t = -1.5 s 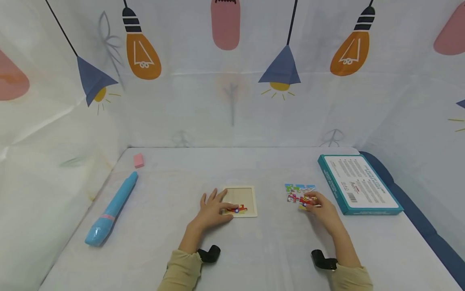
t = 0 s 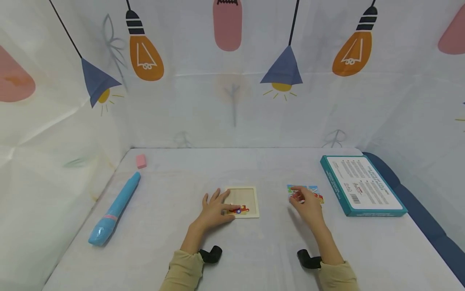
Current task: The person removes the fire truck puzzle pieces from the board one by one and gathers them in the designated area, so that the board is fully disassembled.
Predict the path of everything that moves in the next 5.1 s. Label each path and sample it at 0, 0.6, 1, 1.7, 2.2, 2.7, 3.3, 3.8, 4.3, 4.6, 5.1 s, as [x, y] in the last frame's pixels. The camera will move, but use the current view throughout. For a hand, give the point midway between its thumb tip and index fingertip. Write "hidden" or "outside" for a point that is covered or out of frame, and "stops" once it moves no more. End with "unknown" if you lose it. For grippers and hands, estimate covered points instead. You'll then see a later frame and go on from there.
red fire truck puzzle piece with blue wheel: [242, 211] [242, 211] [242, 211] [242, 210] [250, 202] [288, 207] [305, 210] stops
left hand: [237, 215] [233, 206] [229, 204] [229, 204] unknown
right hand: [293, 195] [262, 201] [247, 210] [245, 215] [257, 205] [296, 208] [315, 213] [310, 207] [275, 195] [257, 198] [238, 205]

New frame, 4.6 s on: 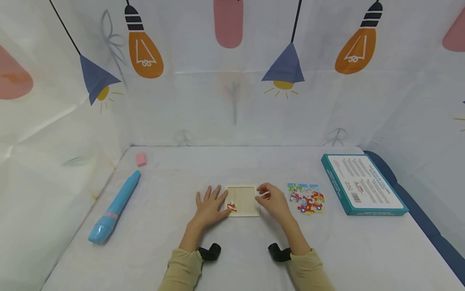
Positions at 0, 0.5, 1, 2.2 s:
red and white fire truck corner puzzle piece: [232, 208] [232, 208] [233, 207] [278, 205]
right hand: [258, 197] [238, 204] [232, 210] [281, 203]

